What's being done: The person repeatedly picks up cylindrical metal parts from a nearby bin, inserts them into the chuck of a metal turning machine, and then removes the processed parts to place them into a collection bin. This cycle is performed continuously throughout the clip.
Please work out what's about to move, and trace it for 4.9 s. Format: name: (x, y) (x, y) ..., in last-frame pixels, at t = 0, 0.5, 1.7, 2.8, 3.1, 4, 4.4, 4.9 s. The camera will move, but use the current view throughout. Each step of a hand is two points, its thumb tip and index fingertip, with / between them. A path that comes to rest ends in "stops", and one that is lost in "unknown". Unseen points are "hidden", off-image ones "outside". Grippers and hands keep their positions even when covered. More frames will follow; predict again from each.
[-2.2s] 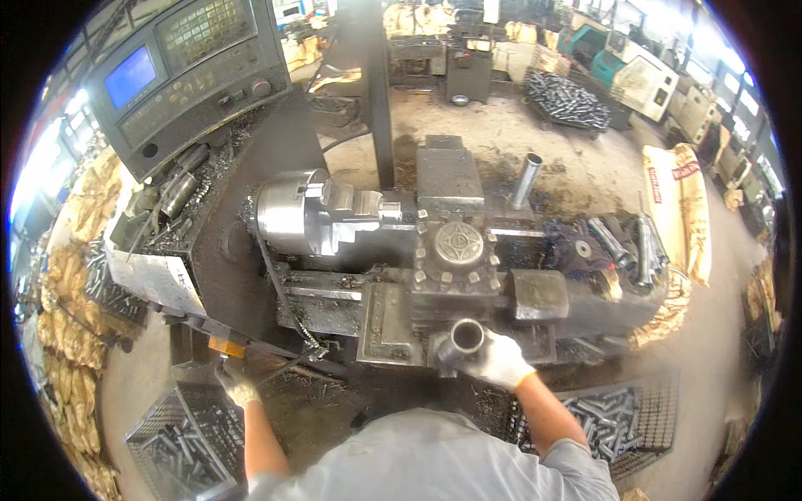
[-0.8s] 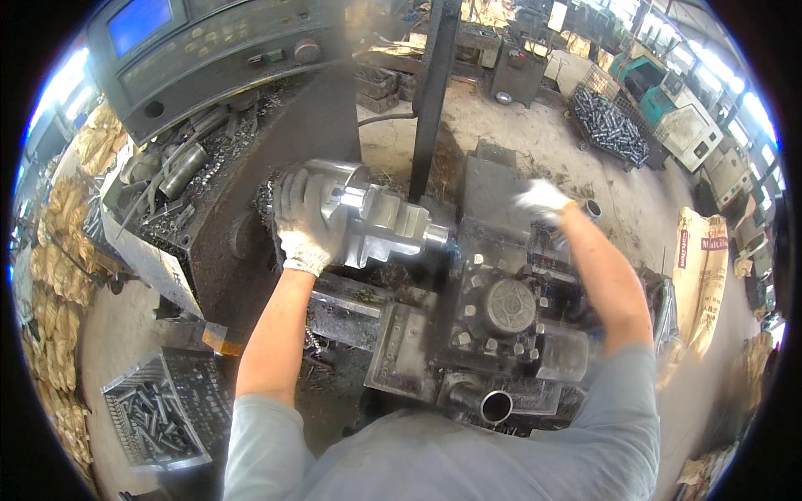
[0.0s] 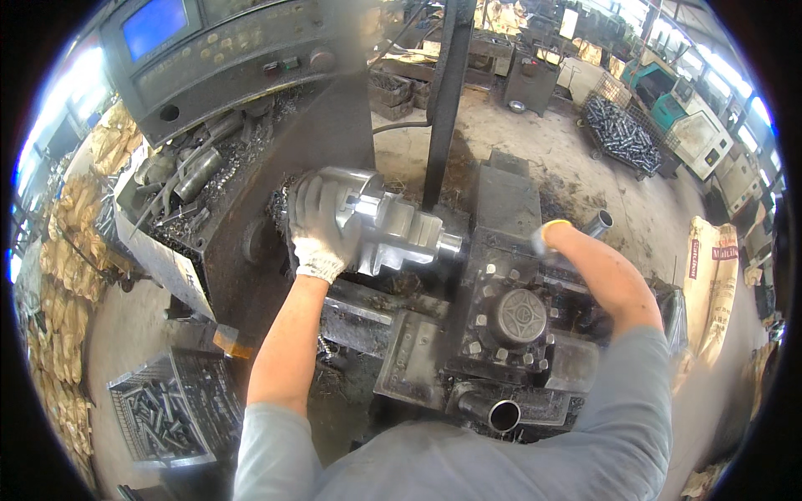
flared steel tube: (489, 410) (489, 410) (489, 410) (364, 358) (397, 334) (450, 238) (446, 245) (446, 245)
flared steel tube: (449, 243) (446, 240) (444, 422) hidden hidden hidden hidden hidden
steel split sleeve half: hidden hidden (369, 376) (360, 360) (426, 361) hidden hidden hidden
steel split sleeve half: hidden hidden (411, 360) (394, 351) (447, 330) hidden hidden hidden
left hand: (352, 216)/(333, 183) (354, 217)/(335, 183) (363, 342)/(384, 353) (337, 319)/(386, 326) (419, 303)/(434, 311) (231, 357)/(240, 353) (224, 352)/(219, 348) (290, 106)/(272, 62)
right hand: (537, 265)/(533, 260) (462, 266)/(468, 256) (443, 466)/(462, 441) (382, 372)/(394, 355) (423, 373)/(437, 307) (465, 264)/(468, 244) (508, 264)/(506, 238) (434, 414)/(429, 396)

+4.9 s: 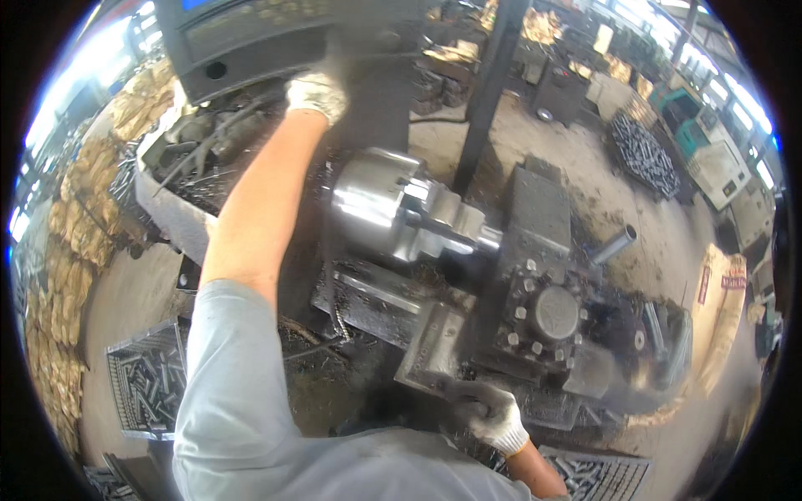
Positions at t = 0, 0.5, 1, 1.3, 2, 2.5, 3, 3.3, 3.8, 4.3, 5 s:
left hand: (344, 81)/(330, 36) (313, 488)/(310, 485) outside outside unknown
right hand: (458, 406)/(454, 388) (356, 428)/(349, 418) outside outside unknown

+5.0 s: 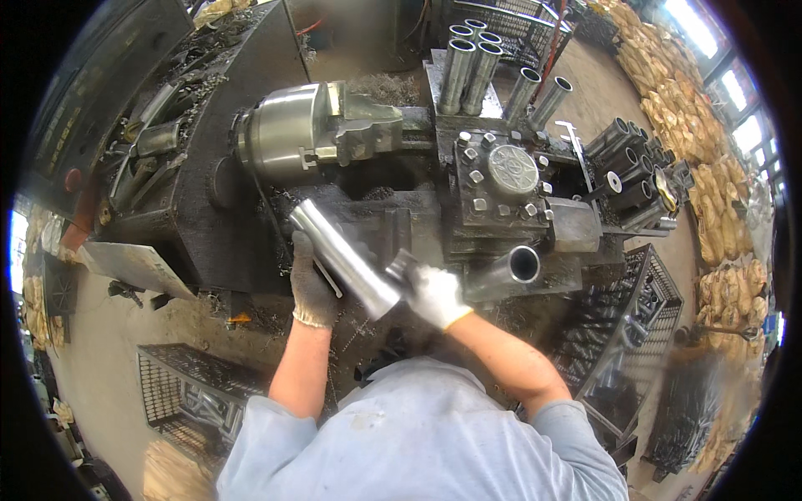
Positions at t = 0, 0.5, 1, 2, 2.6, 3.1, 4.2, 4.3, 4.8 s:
flared steel tube: (504, 272) (504, 272) (504, 272) (504, 272) (504, 272) (504, 272) outside stops
flared steel tube: (343, 257) (377, 241) (433, 104) (415, 130) (415, 130) (415, 130) hidden hidden hidden
steel split sleeve half: (325, 274) (363, 264) (446, 117) hidden hidden hidden hidden hidden hidden
steel split sleeve half: (402, 267) (393, 254) (443, 104) hidden hidden hidden hidden hidden hidden
left hand: (297, 234)/(333, 223) (321, 235)/(372, 209) (372, 202)/(361, 181) (227, 335)/(238, 334) (118, 141)/(93, 119) (400, 386)/(392, 381) outside outside/(558, 498) outside
right hand: (407, 290)/(414, 272) (376, 289)/(394, 241) (469, 113)/(457, 89) (444, 129)/(434, 95) (586, 269)/(590, 250) (508, 284)/(510, 249) outside outside outside

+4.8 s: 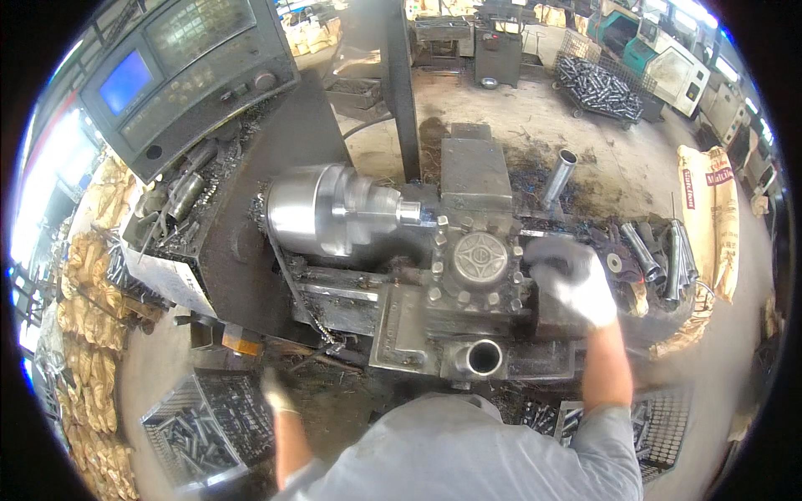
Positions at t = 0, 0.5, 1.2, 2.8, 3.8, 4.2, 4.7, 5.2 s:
flared steel tube: (476, 359) (476, 359) (476, 359) (477, 351) (414, 183) (419, 209) (407, 212) (407, 212)
steel split sleeve half: hidden hidden hidden (376, 387) (438, 193) hidden hidden hidden
steel split sleeve half: hidden hidden hidden (400, 343) (432, 179) hidden hidden hidden
left hand: (273, 365)/(281, 367) (346, 444)/(343, 443) (341, 408)/(344, 407) (371, 356)/(400, 363) (371, 169)/(362, 152) (269, 347)/(286, 342) (245, 360)/(251, 359) (245, 137)/(222, 105)
right hand: (533, 276)/(530, 255) (457, 203)/(468, 203) (423, 229)/(433, 227) (465, 361)/(480, 351) (465, 197)/(453, 162) (436, 233)/(444, 214) (449, 199)/(446, 168) (484, 346)/(472, 327)

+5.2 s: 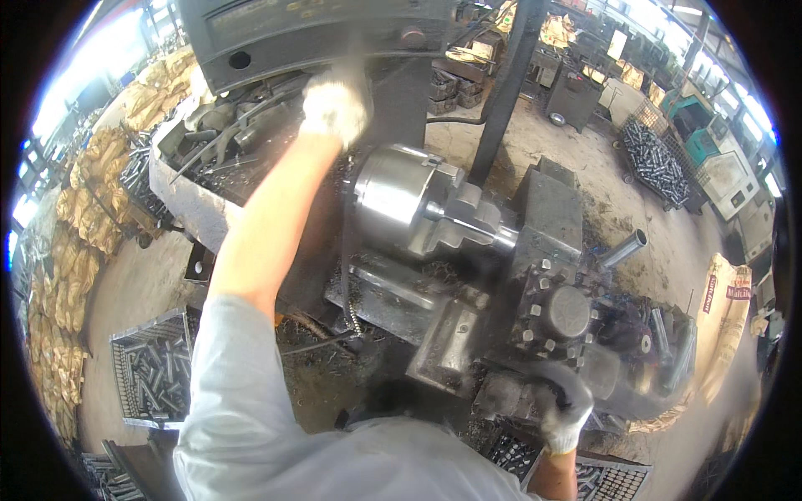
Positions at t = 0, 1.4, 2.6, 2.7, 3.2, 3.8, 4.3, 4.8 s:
flared steel tube: hidden hidden hidden (204, 338) (158, 462) hidden hidden hidden
flared steel tube: hidden hidden hidden (207, 345) (157, 472) outside hidden hidden
left hand: (362, 88)/(352, 40) outside (180, 425)/(176, 416) (182, 424)/(176, 415) (167, 478)/(172, 460) unknown
right hand: (544, 390)/(540, 371) (274, 473)/(273, 466) (216, 331)/(219, 332) (210, 332)/(214, 334) (180, 465)/(166, 454) outside unknown

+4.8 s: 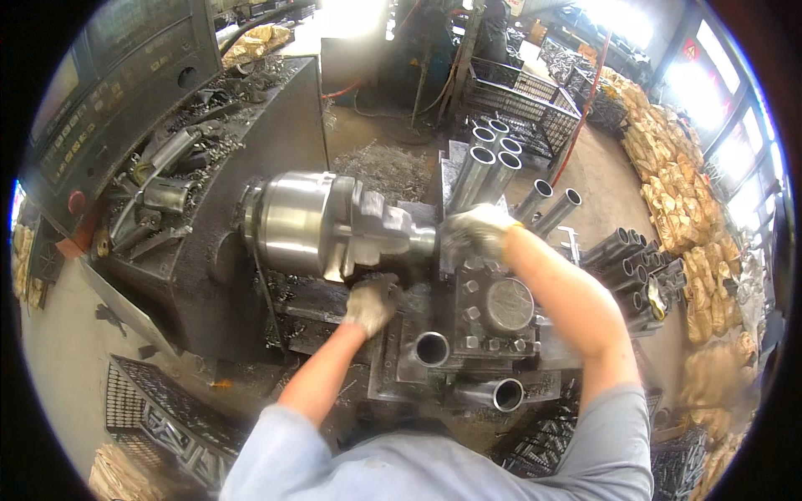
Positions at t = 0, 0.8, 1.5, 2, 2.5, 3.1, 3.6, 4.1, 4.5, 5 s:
flared steel tube: (424, 239) (420, 241) (477, 216) (379, 391) (508, 423) (493, 395) stops
flared steel tube: (490, 395) (490, 395) (490, 395) (490, 395) (490, 395) (328, 409) (364, 376) (446, 222) (420, 243) (422, 243)
steel split sleeve half: hidden hidden (497, 233) (378, 406) (393, 386) (311, 405) (352, 375) (456, 229) hidden hidden
steel split sleeve half: hidden hidden (506, 213) (393, 399) (390, 392) (387, 383) (373, 372) (455, 215) hidden hidden
left hand: (398, 292)/(390, 281) (323, 230)/(304, 188) (379, 347)/(376, 312) (374, 375)/(377, 370) (449, 410)/(432, 368) (286, 372)/(335, 373) (319, 356)/(355, 338) (395, 292)/(387, 282) (226, 394)/(244, 393) (207, 385)/(214, 391)
right hand: (449, 231)/(449, 227) (429, 258)/(436, 252) (511, 268)/(527, 222) (387, 431)/(391, 416) (493, 435)/(499, 396) (392, 410)/(404, 392) (346, 412)/(361, 372) (483, 226)/(470, 204) (432, 262)/(432, 235) (458, 245)/(453, 206)

